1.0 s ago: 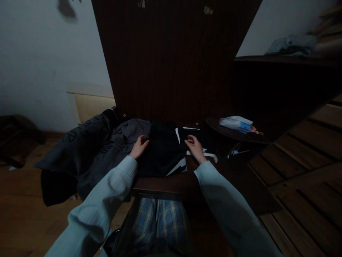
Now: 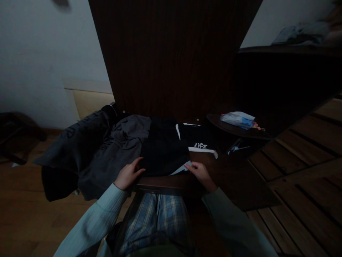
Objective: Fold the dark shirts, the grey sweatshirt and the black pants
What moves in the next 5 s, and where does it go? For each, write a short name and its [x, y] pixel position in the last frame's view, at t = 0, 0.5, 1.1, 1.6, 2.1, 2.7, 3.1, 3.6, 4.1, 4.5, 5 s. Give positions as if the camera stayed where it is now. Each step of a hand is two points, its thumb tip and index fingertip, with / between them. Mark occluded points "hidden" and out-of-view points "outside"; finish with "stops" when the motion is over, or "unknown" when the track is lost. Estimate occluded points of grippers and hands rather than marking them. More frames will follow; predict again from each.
dark shirt: [164, 148] [164, 158] stops
left hand: [145, 169]/[143, 158] [144, 171]/[142, 156] [148, 149]/[149, 142] [153, 148]/[152, 145] [161, 153]/[160, 149] [162, 153]/[162, 150] [163, 149]/[162, 149] [161, 147]/[160, 148] [165, 145]/[164, 146] [165, 147]/[163, 146] [165, 147]/[160, 149]
right hand: [184, 165]/[192, 171] [188, 164]/[190, 163] [183, 152]/[190, 153] [179, 149]/[179, 147] [171, 153]/[171, 151] [170, 153]/[171, 151] [170, 149]/[171, 148] [168, 149]/[170, 148] [167, 148]/[168, 147] [165, 148]/[168, 148] [170, 148]/[170, 150]

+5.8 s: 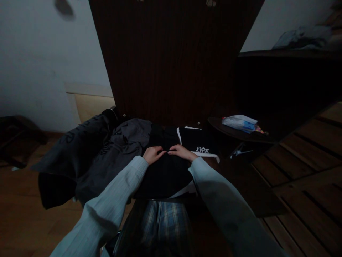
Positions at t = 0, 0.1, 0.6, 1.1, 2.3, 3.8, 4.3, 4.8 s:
left hand: [165, 152]/[162, 154] [165, 151]/[163, 153] [167, 154]/[164, 152] [165, 151]/[162, 153] [170, 153]/[169, 153] [169, 151]/[166, 152] [156, 152]/[152, 154] [158, 152]/[153, 153]
right hand: [167, 153]/[168, 155] [167, 153]/[168, 154] [169, 154]/[171, 152] [176, 153]/[175, 153] [186, 168]/[191, 174] [171, 164]/[173, 154] [174, 164]/[177, 154] [178, 154]/[178, 154]

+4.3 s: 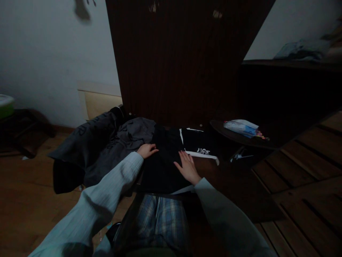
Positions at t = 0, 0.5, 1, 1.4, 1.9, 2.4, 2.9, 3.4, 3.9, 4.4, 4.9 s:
left hand: [159, 150]/[155, 152] [160, 150]/[156, 151] [168, 153]/[164, 151] [170, 151]/[167, 151] [168, 149]/[169, 149] [167, 149]/[167, 147] [169, 163]/[171, 154] [168, 155]/[165, 145] [157, 140]/[158, 134] [163, 133]/[161, 131] [164, 122]/[162, 118]
right hand: [175, 162]/[178, 153] [179, 153]/[179, 153] [170, 155]/[173, 152] [170, 155]/[175, 153] [170, 151]/[170, 149] [170, 151]/[169, 148] [169, 158]/[168, 149] [168, 160]/[168, 150] [167, 160]/[169, 150] [167, 160]/[169, 150] [166, 154]/[167, 145]

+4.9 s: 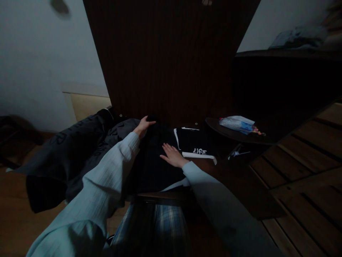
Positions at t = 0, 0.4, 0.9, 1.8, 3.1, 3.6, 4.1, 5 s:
dark shirt: [159, 159] [159, 158] [160, 158] [161, 170] [161, 173] stops
left hand: [156, 123]/[154, 119] [156, 128]/[157, 123] [147, 136]/[149, 128] [138, 190]/[147, 177] [140, 185]/[146, 188] [144, 189]/[144, 190] [145, 192]/[147, 191] [137, 199]/[145, 188]
right hand: [160, 157]/[161, 148] [171, 132]/[173, 125] [181, 130]/[183, 126] [187, 182]/[178, 176] [183, 182]/[176, 184] [178, 186]/[173, 183] [177, 191]/[172, 189] [183, 200]/[170, 192]

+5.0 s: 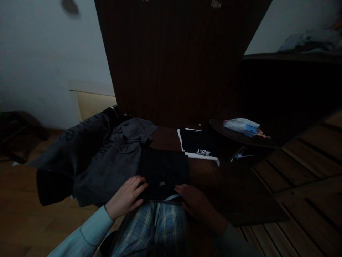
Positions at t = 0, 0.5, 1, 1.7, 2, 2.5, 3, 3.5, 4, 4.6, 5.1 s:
dark shirt: [165, 174] [163, 174] [163, 174] [168, 170] [171, 174] [173, 181] [175, 173] [175, 174] [174, 175] [174, 177] [169, 168]
left hand: [141, 197]/[150, 187] [142, 194]/[150, 186] [141, 193]/[151, 184] [155, 196]/[161, 188] [171, 211]/[179, 206] [162, 165]/[165, 152] [154, 156]/[153, 152] [149, 160]/[148, 158] [148, 159]/[143, 159] [156, 164]/[149, 159] [147, 175]/[143, 167]
right hand: [186, 200]/[174, 191] [188, 199]/[174, 190] [187, 197]/[176, 188] [192, 177]/[193, 177] [199, 172]/[195, 170] [186, 159]/[187, 151] [176, 145]/[175, 140] [180, 144]/[178, 143] [179, 143]/[179, 142] [196, 178]/[203, 177] [186, 154]/[189, 148]

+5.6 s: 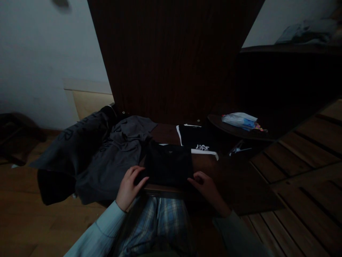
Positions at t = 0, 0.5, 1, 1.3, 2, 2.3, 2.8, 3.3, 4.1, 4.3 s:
dark shirt: [169, 164] [169, 165] [168, 165] [168, 165] [170, 166] [171, 167] [167, 169] [166, 171] [169, 167] [169, 167]
left hand: [147, 176]/[146, 170] [148, 176]/[145, 176] [147, 180]/[143, 181] [146, 177]/[142, 179] [148, 170]/[148, 164] [151, 175]/[157, 167] [158, 163]/[157, 163] [158, 164]/[160, 161] [159, 163]/[156, 153] [159, 163]/[156, 154]
right hand: [189, 178]/[194, 182] [190, 182]/[192, 186] [192, 179]/[194, 185] [191, 180]/[196, 185] [193, 163]/[196, 161] [189, 149]/[188, 149] [150, 146]/[156, 150] [153, 143]/[155, 144] [179, 157]/[175, 151] [179, 164]/[178, 154]

